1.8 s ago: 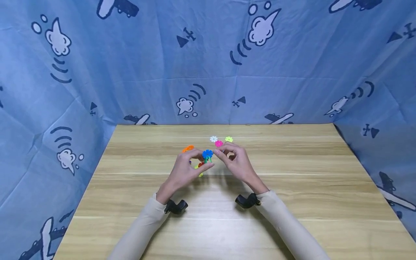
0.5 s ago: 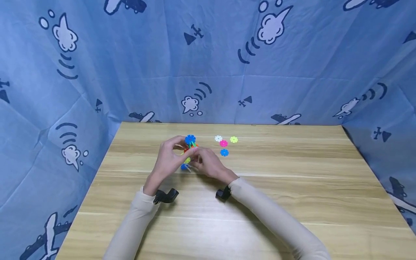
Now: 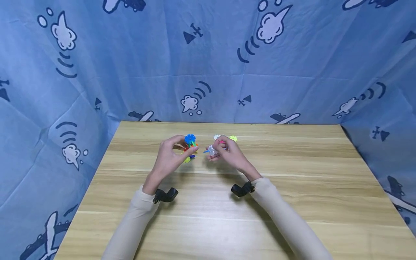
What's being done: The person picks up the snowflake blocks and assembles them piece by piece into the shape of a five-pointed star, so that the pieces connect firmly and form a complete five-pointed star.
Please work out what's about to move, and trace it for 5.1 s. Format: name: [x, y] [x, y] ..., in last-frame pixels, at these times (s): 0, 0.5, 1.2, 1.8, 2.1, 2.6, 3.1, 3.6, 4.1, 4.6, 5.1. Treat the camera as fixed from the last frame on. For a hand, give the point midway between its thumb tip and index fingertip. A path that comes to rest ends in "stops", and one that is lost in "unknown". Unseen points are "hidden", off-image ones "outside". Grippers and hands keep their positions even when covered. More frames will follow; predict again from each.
multicolored snowflake block chain: [190, 147] [194, 149] [199, 148] [197, 148] [197, 148] [202, 151] [207, 152] [210, 154] stops
blue and white snowflake block cluster: [211, 151] [220, 152] [224, 164] [228, 161] stops
left hand: [202, 147] [207, 150] [212, 149] [211, 148] [211, 149] [213, 150] [215, 150] [217, 152] stops
right hand: [220, 146] [231, 147] [227, 159] [230, 151] [232, 152] [236, 149] [230, 151] [227, 153] stops

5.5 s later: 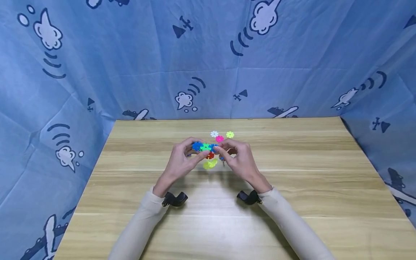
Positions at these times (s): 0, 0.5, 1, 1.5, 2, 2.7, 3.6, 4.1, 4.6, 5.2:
multicolored snowflake block chain: [207, 152] [205, 153] [201, 153] [197, 151] [201, 154] [203, 156] [204, 161] stops
blue and white snowflake block cluster: [222, 159] [222, 159] [224, 156] [222, 158] [225, 143] [219, 142] [217, 146] [215, 148] [215, 149] [212, 146]
blue snowflake block: [213, 148] [211, 150] [206, 148] [203, 147] [205, 148] [209, 152] [209, 155] stops
right hand: [222, 149] [226, 145] [230, 156] [228, 162] [228, 147] [223, 143] [221, 147] [218, 150] [218, 152] [225, 145]

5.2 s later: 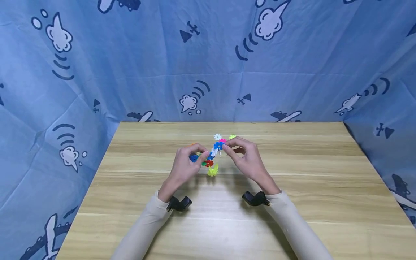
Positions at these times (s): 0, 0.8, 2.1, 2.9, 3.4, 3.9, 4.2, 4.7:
blue and white snowflake block cluster: [217, 147] [213, 154] [205, 151] stops
yellow-green snowflake block: [233, 136] [233, 136] [233, 138] [232, 144] [223, 153] [219, 155] stops
right hand: [229, 147] [224, 153] [239, 138] [238, 147] [231, 157] [227, 158] stops

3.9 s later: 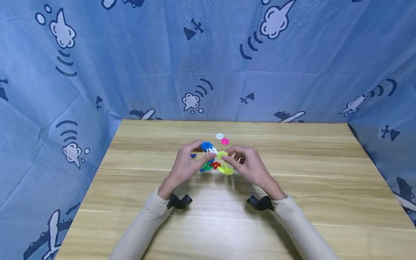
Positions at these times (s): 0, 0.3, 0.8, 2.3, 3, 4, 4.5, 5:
multicolored snowflake block chain: [213, 163] [213, 164] [214, 164] [208, 158] [205, 156] stops
blue and white snowflake block cluster: [209, 148] [209, 149] [208, 149] [199, 148] [197, 147] [198, 147] stops
yellow-green snowflake block: [222, 155] [221, 155] [220, 154] [213, 150] [209, 147] [209, 148] stops
pink snowflake block: [225, 141] [225, 141] [225, 141] [224, 141] [225, 142] [225, 143] [220, 149] [218, 150]
left hand: [220, 153] [221, 154] [222, 154] [216, 149] [214, 146] [214, 147] [214, 150] [215, 152]
right hand: [230, 158] [228, 159] [228, 157] [235, 141] [232, 142] [233, 145] [229, 149] [226, 151]

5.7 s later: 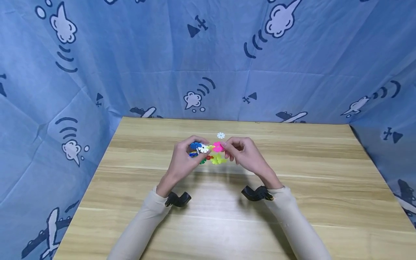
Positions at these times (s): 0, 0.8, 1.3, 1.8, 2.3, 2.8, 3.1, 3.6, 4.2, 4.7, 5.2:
multicolored snowflake block chain: [207, 156] [208, 162] [210, 165] [206, 168] [194, 159] [192, 156] [187, 150] [182, 143] [185, 142] [187, 145] [193, 148]
blue and white snowflake block cluster: [199, 147] [199, 148] [198, 150] [196, 152] [186, 147] [181, 144] [174, 139] [167, 134] [168, 135] [172, 136] [178, 139]
yellow-green snowflake block: [211, 147] [210, 148] [211, 150] [209, 154] [197, 148] [195, 145] [187, 139] [181, 132] [182, 130] [185, 133] [192, 136]
pink snowflake block: [218, 147] [219, 146] [220, 146] [217, 152] [226, 151] [226, 160] stops
orange and yellow snowflake block cluster: hidden hidden hidden hidden [197, 143] [197, 143] [197, 143] [193, 147] [198, 147] [211, 141] [220, 129]
left hand: [217, 148] [218, 148] [219, 150] [218, 154] [206, 146] [200, 140] [193, 136] [186, 131] [188, 131] [191, 134] [199, 138]
right hand: [228, 148] [226, 147] [226, 148] [225, 153] [234, 155] [234, 159] [232, 155] [206, 141] [208, 151] [216, 144] [225, 133]

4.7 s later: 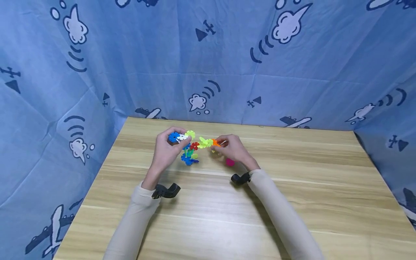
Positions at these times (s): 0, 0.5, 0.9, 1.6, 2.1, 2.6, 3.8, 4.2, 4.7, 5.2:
multicolored snowflake block chain: [192, 146] [198, 149] [201, 153] [204, 153] [203, 153] [203, 153] [207, 158] stops
blue and white snowflake block cluster: [177, 137] [183, 140] [189, 143] [191, 145] [191, 145] [190, 143] [191, 154] stops
yellow-green snowflake block: [190, 134] [197, 138] [203, 142] [205, 142] [204, 143] [203, 142] [199, 150] hidden hidden hidden
pink snowflake block: [229, 162] [229, 162] [229, 162] [229, 162] [229, 162] [229, 162] [229, 162] [231, 161] [236, 147] [230, 137]
orange and yellow snowflake block cluster: [216, 143] [226, 132] [218, 135] [218, 136] [216, 138] [216, 137] [207, 142] stops
left hand: [196, 135] [204, 140] [209, 143] [211, 145] [211, 145] [210, 143] [216, 147] stops
right hand: [220, 146] [229, 136] [223, 137] [220, 141] [219, 142] [228, 138] [234, 144] [238, 162] [242, 151] [234, 142]

